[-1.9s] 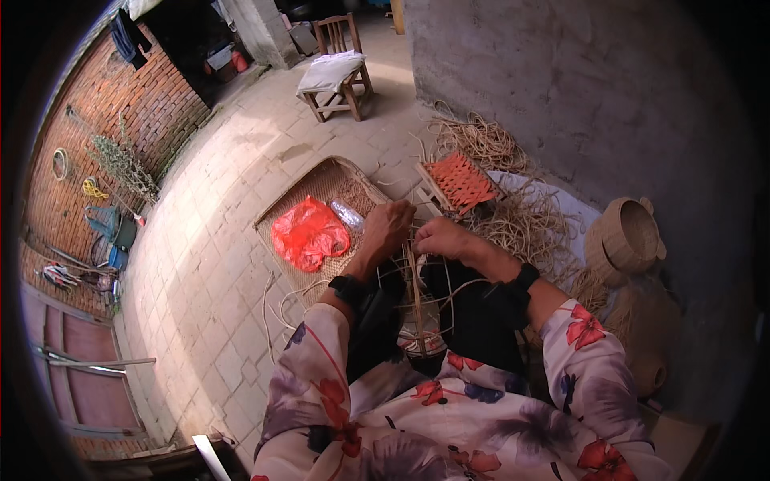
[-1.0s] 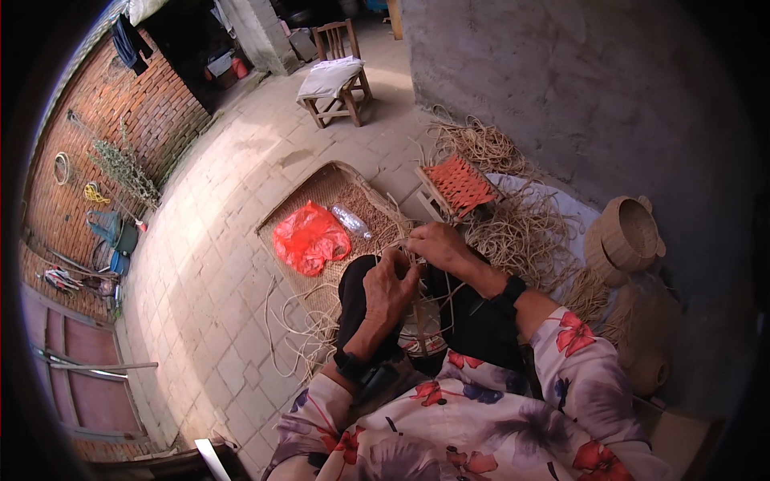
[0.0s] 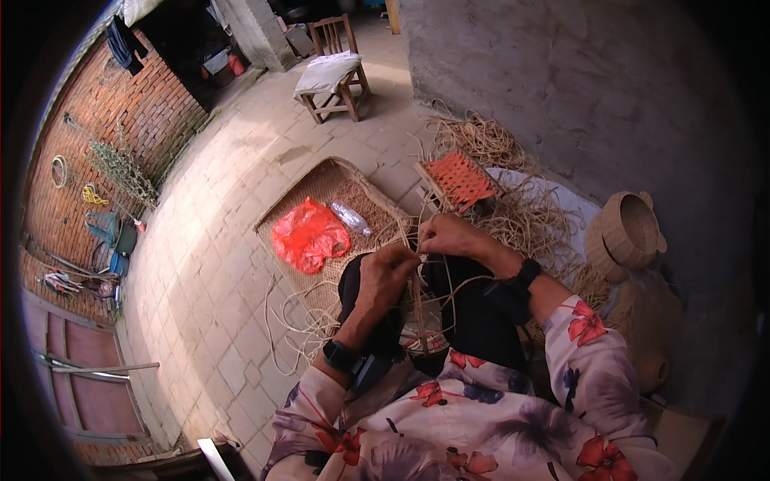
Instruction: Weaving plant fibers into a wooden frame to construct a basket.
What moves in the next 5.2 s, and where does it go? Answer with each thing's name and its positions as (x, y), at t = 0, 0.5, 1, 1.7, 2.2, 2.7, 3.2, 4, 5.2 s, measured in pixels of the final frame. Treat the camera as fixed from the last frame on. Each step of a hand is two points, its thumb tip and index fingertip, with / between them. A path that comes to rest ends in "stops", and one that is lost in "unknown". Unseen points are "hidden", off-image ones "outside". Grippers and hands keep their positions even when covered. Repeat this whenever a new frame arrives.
open lattice basket frame: (416, 289) (415, 287) (418, 288) (402, 285) (401, 302) (400, 308) (402, 303) stops
long plant fiber weaving strands: (407, 240) (407, 236) (410, 237) (359, 259) (384, 295) (386, 303) (389, 308) (406, 307) (415, 307)
left hand: (416, 264)/(413, 258) (414, 262)/(411, 256) (414, 263)/(410, 260) (365, 256)/(359, 262) (364, 285)/(361, 290) (371, 301)/(369, 303) (368, 301)/(367, 305) (409, 319)/(403, 298) (407, 306)/(397, 304)
right hand: (424, 250)/(425, 249) (414, 258)/(418, 247) (426, 246)/(434, 245) (383, 246)/(393, 244) (413, 290)/(421, 287) (416, 309)/(418, 313) (413, 311)/(418, 318) (419, 307)/(420, 303) (425, 289)/(434, 284)

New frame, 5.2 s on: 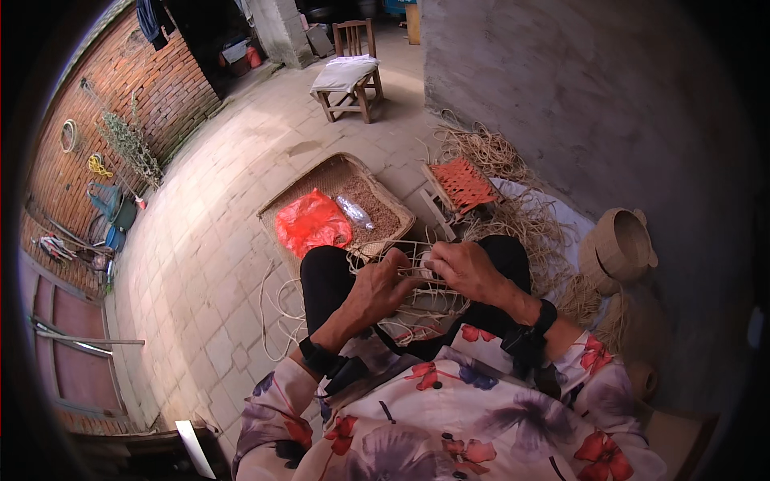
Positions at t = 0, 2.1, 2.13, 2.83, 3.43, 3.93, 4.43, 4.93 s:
left hand: (412, 277)/(402, 276) (393, 310)/(394, 308) (392, 309)/(393, 307) (392, 303)/(395, 300) (395, 300)/(398, 296) (407, 282)/(394, 278) (409, 277)/(402, 272) (411, 279)/(407, 279)
right hand: (430, 262)/(439, 260) (421, 271)/(434, 278) (421, 271)/(434, 278) (420, 272)/(431, 280) (417, 273)/(426, 280) (421, 265)/(427, 276) (422, 265)/(428, 277) (421, 297)/(431, 296)

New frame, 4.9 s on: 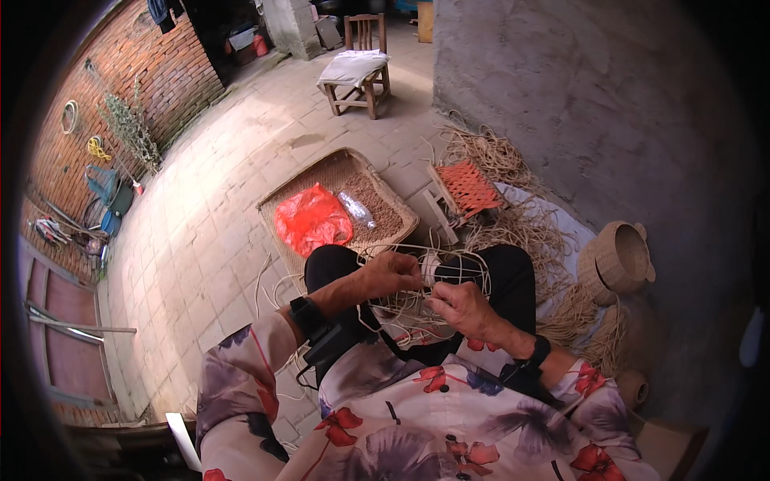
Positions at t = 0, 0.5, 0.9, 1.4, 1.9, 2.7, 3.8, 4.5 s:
long plant fiber weaving strands: (422, 292) (423, 287) (422, 294) (422, 296) (435, 289) (409, 282) (380, 273) (396, 272)
left hand: (420, 286)/(415, 286) (412, 290)/(420, 279) (412, 290)/(422, 279) (415, 279)/(411, 279) (419, 282)/(416, 280) (382, 288)/(373, 284) (413, 283)/(410, 285) (405, 266)/(412, 282)
right hand: (430, 305)/(439, 304) (431, 274)/(418, 271) (433, 282)/(422, 286) (431, 281)/(430, 274) (488, 258)/(485, 245) (448, 287)/(444, 282) (443, 286)/(447, 284) (452, 269)/(453, 270)

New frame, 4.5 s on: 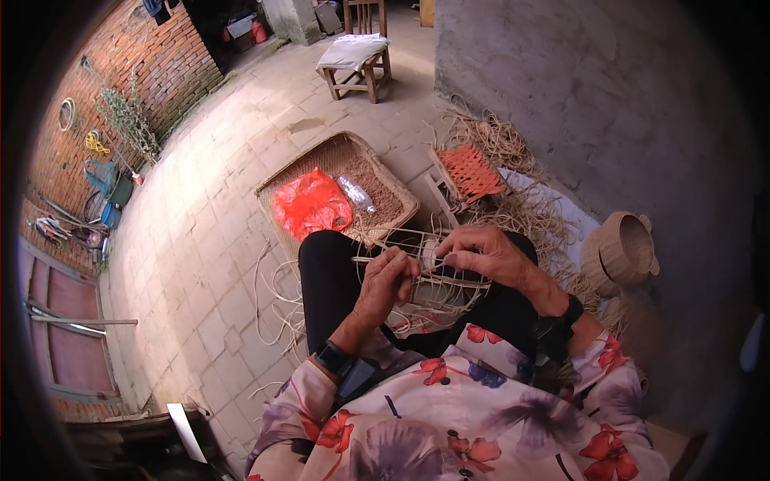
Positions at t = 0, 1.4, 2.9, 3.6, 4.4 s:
open lattice basket frame: (425, 261) (422, 266) (434, 270) (428, 274) (434, 273)
long plant fiber weaving strands: (392, 260) (401, 272) (382, 277) (385, 298) (424, 310)
left hand: (402, 253)/(409, 270) (408, 261)/(415, 278) (423, 285)/(422, 271) (424, 280)/(420, 281) (421, 282)/(412, 271)
right hand: (451, 257)/(452, 258) (425, 231)/(431, 252) (393, 288)/(406, 282) (416, 253)/(416, 255) (442, 280)/(443, 273)

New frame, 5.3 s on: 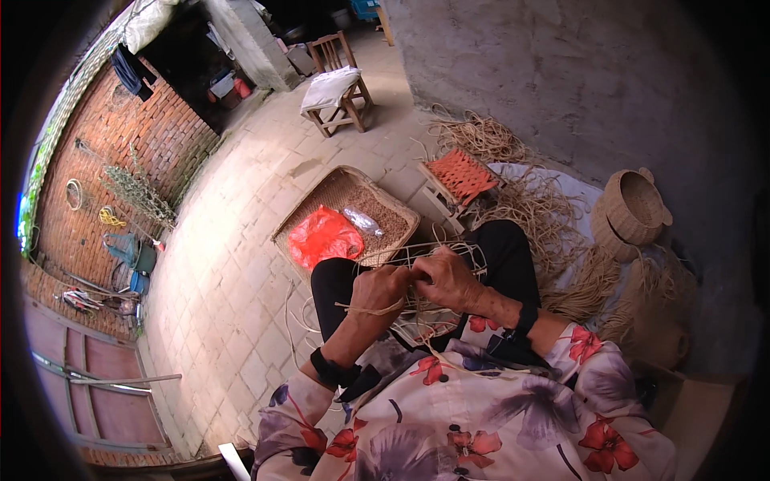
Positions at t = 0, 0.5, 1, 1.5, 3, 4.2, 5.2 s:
long plant fiber weaving strands: (417, 327) (427, 330) (420, 338) (415, 341) (411, 319) (399, 270) (394, 270)
left hand: (407, 283)/(409, 276) (408, 281)/(407, 269) (407, 288)/(408, 276) (404, 285)/(397, 277) (420, 328)/(421, 314) (389, 263)/(391, 266) (367, 274)/(364, 265)
right hand: (417, 282)/(420, 277) (420, 272)/(407, 266) (417, 281)/(406, 277) (418, 283)/(413, 279) (488, 246)/(484, 243) (487, 251)/(485, 249) (486, 252)/(484, 249)

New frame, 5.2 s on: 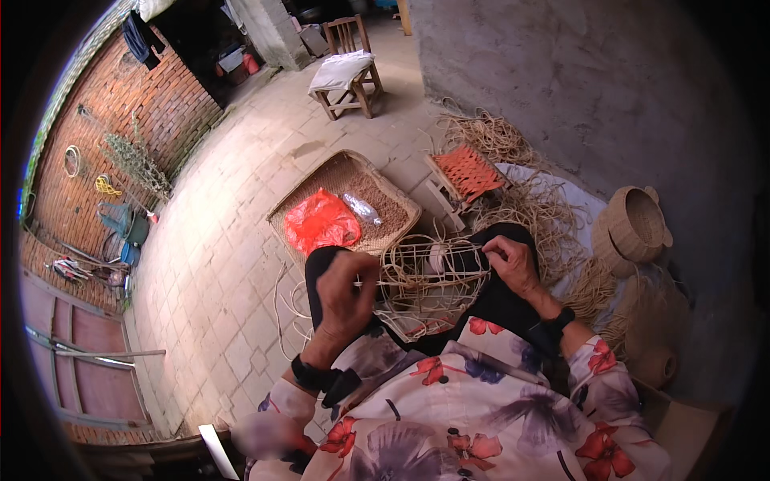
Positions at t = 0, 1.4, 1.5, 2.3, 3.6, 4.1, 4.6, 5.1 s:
open lattice basket frame: (425, 267) (413, 227) (413, 223) (405, 242) (401, 253) (402, 265) (430, 262) (429, 258)
long plant fiber weaving strands: (399, 265) (382, 258) (381, 254) (382, 276) (378, 272) (388, 280) (393, 297) (389, 296)
left hand: (369, 266)/(368, 256) (373, 200)/(381, 205) (363, 198)/(373, 206) (393, 304)/(400, 303) (431, 300)/(421, 291) (380, 258)/(376, 254) (397, 244)/(395, 255) (396, 239)/(390, 255)
right hand: (491, 254)/(489, 251) (499, 247)/(502, 250) (498, 245)/(500, 250) (439, 205)/(446, 226) (412, 223)/(417, 238) (428, 232)/(428, 242) (481, 270)/(477, 239) (466, 307)/(455, 264)

